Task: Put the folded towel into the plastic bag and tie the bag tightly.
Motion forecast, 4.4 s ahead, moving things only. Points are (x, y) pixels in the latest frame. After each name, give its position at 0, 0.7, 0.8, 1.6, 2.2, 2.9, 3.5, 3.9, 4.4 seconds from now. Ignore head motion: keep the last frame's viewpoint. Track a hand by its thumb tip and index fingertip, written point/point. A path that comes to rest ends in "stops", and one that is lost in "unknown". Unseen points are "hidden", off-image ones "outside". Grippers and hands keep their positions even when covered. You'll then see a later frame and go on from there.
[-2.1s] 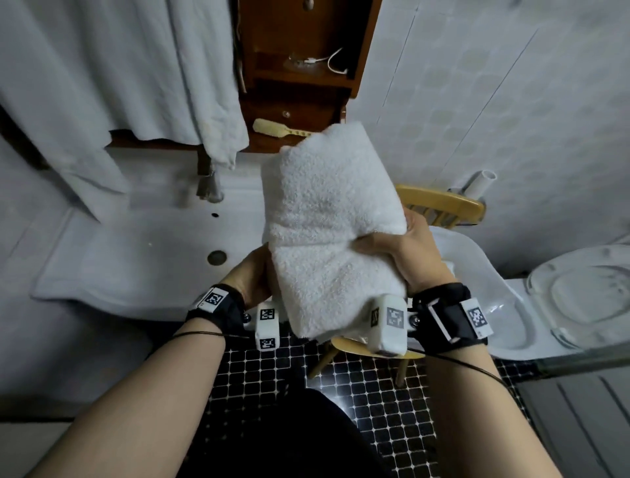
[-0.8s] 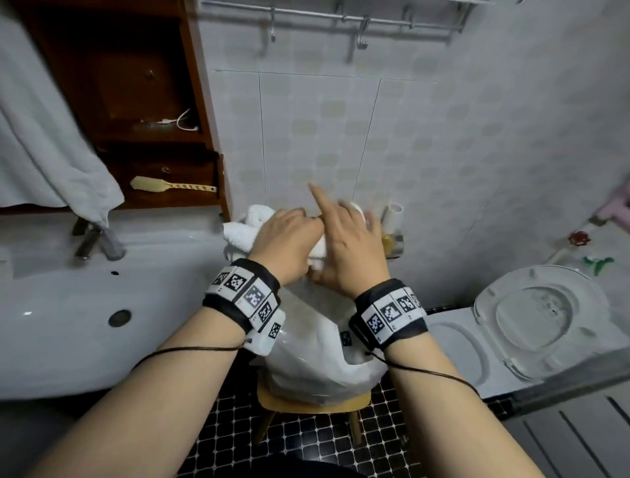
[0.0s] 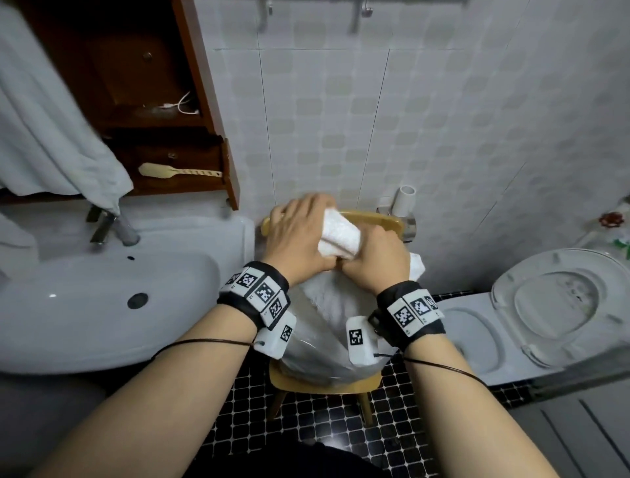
folded white towel: (339, 241) (312, 285) (307, 292) (330, 291) (320, 299) (313, 308) (340, 320) (350, 320) (352, 301)
translucent plastic bag: (325, 330) (325, 330) (325, 330) (338, 294) (334, 290) (327, 291) (340, 321) (344, 316) (339, 295)
left hand: (340, 262)/(330, 210) (275, 286)/(280, 291) (274, 288)/(281, 294) (269, 295)/(282, 275) (276, 292)/(283, 274) (277, 311)/(287, 303) (324, 378)/(312, 358) (309, 345)/(322, 353) (337, 329)/(342, 321)
right hand: (344, 259)/(348, 243) (335, 308)/(326, 282) (333, 311)/(326, 290) (321, 318)/(306, 284) (334, 320)/(318, 287) (325, 341)/(310, 288) (374, 312)/(359, 304) (383, 335)/(378, 332) (391, 298)/(388, 300)

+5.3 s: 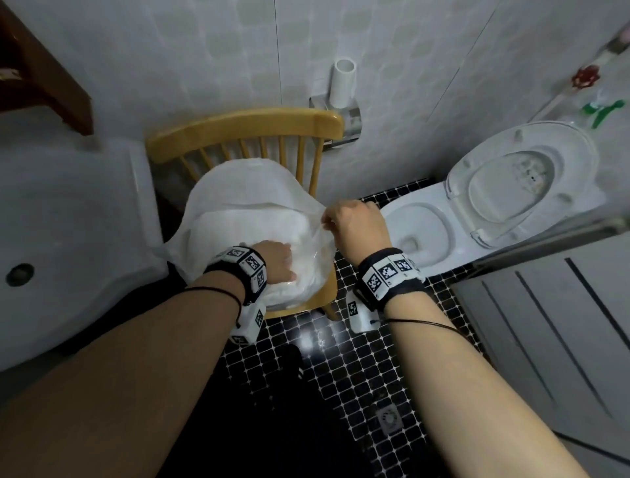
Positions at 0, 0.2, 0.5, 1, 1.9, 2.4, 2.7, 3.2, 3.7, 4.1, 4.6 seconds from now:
folded white towel: (261, 237) (252, 233) (268, 243) (224, 249) stops
left hand: (298, 272)/(284, 257) (281, 255)/(268, 265) (262, 239)/(259, 253) (331, 238)/(323, 211) (321, 223)/(317, 226) (327, 217)/(325, 220) (324, 212)/(323, 218) (317, 187)/(292, 220) (302, 228)/(318, 217) (307, 225)/(319, 214) (315, 216)/(316, 217)
right hand: (333, 223)/(325, 222) (332, 220)/(332, 197) (331, 218)/(331, 220) (330, 222)/(341, 222) (340, 215)/(345, 216) (336, 215)/(336, 218) (329, 218)/(336, 219) (343, 213)/(345, 216) (331, 217)/(334, 217) (329, 215)/(344, 218) (322, 223)/(329, 224)

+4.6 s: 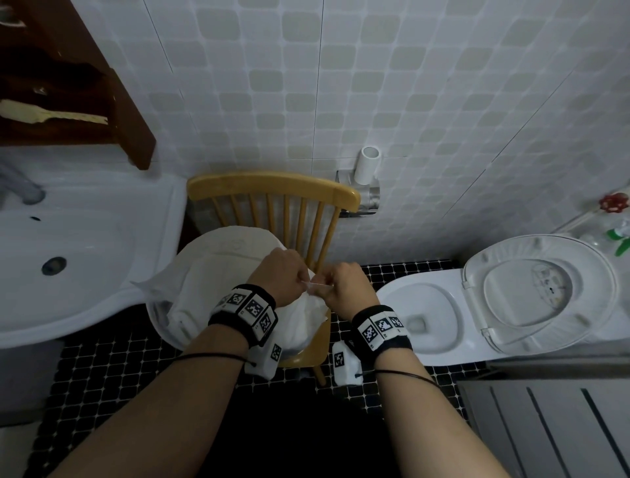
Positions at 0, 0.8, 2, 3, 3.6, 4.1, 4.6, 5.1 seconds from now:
translucent plastic bag: (236, 282) (236, 287) (238, 294) (234, 301) (245, 303) (248, 303) (250, 304) (251, 308)
left hand: (304, 280)/(306, 281) (301, 284)/(303, 288) (289, 297)/(289, 288) (292, 294)/(271, 305) (272, 298)/(259, 309) (274, 303)/(263, 308) (269, 302)/(266, 298) (265, 309)/(263, 293)
right hand: (309, 289)/(315, 291) (316, 289)/(312, 294) (303, 293)/(304, 295) (297, 294)/(291, 289) (291, 301)/(286, 294) (292, 300)/(286, 303) (286, 298)/(282, 300) (292, 298)/(286, 303)

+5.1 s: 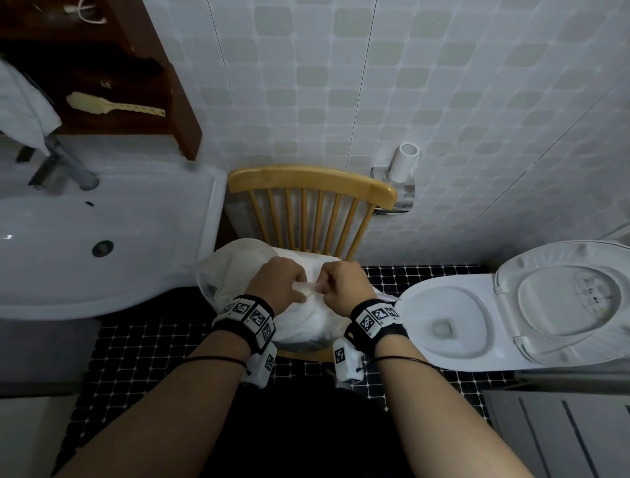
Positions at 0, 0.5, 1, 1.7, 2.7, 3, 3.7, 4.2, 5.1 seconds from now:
translucent plastic bag: (290, 296) (290, 300) (285, 296) (274, 290) (274, 289) (281, 290) stops
left hand: (304, 297)/(302, 282) (296, 281)/(298, 287) (282, 284)/(283, 290) (269, 274)/(271, 278) (263, 260)/(271, 265) (274, 250)/(263, 246) (277, 286)/(285, 290) (288, 282)/(285, 277) (279, 277)/(279, 279)
right hand: (330, 288)/(324, 292) (324, 293)/(313, 296) (308, 289)/(298, 285) (294, 282)/(290, 277) (288, 290)/(296, 277) (317, 295)/(307, 288) (301, 293)/(303, 289) (305, 290)/(302, 292) (308, 287)/(296, 281)

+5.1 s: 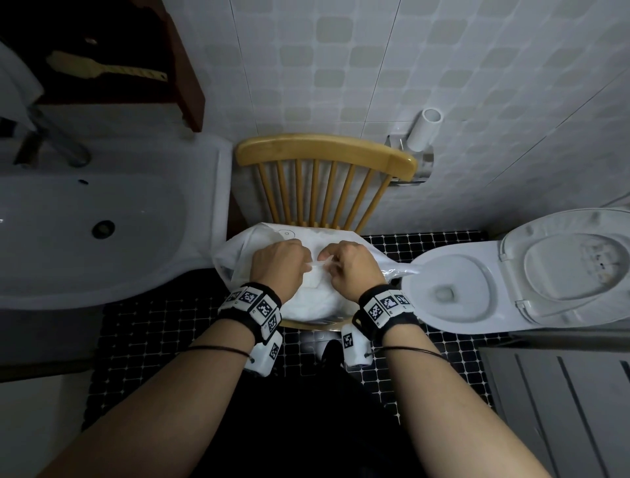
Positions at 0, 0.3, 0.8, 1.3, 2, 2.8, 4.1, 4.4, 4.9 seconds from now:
translucent plastic bag: (310, 276) (311, 274) (306, 273) (301, 274) (296, 274) (292, 274) (287, 274) (289, 273) (292, 275)
left hand: (306, 259)/(306, 261) (297, 260)/(304, 263) (302, 256)/(299, 258) (307, 257)/(294, 262) (290, 257)/(283, 259) (270, 259)/(270, 258) (215, 274)/(220, 259) (213, 277)/(207, 263) (211, 262)/(208, 256)
right hand: (335, 268)/(322, 262) (329, 267)/(321, 269) (324, 265)/(316, 260) (319, 267)/(312, 267) (312, 266)/(305, 268) (291, 266)/(285, 270) (269, 261)/(262, 254) (250, 264)/(249, 263) (257, 262)/(259, 263)

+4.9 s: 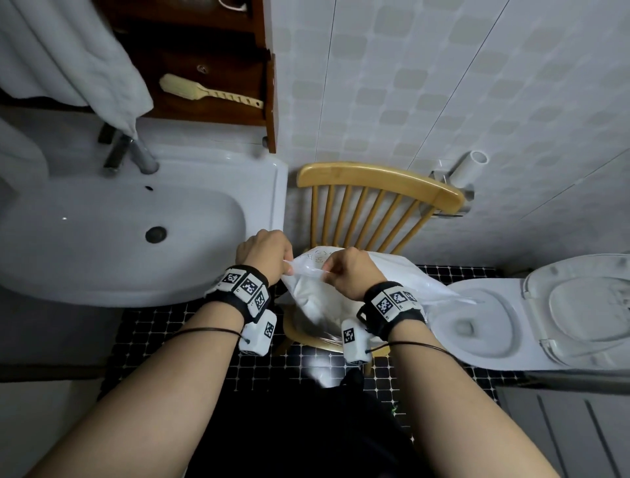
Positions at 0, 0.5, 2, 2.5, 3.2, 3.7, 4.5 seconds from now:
left hand: (287, 272)/(287, 266) (303, 281)/(300, 271) (304, 273)/(306, 275) (309, 278)/(315, 278) (326, 283)/(328, 285) (325, 284)/(336, 281) (347, 292)/(346, 284)
right hand: (326, 276)/(328, 277) (321, 280)/(319, 281) (336, 286)/(330, 286) (339, 288)/(334, 288) (352, 294)/(340, 292) (358, 293)/(354, 288) (371, 296)/(356, 288)

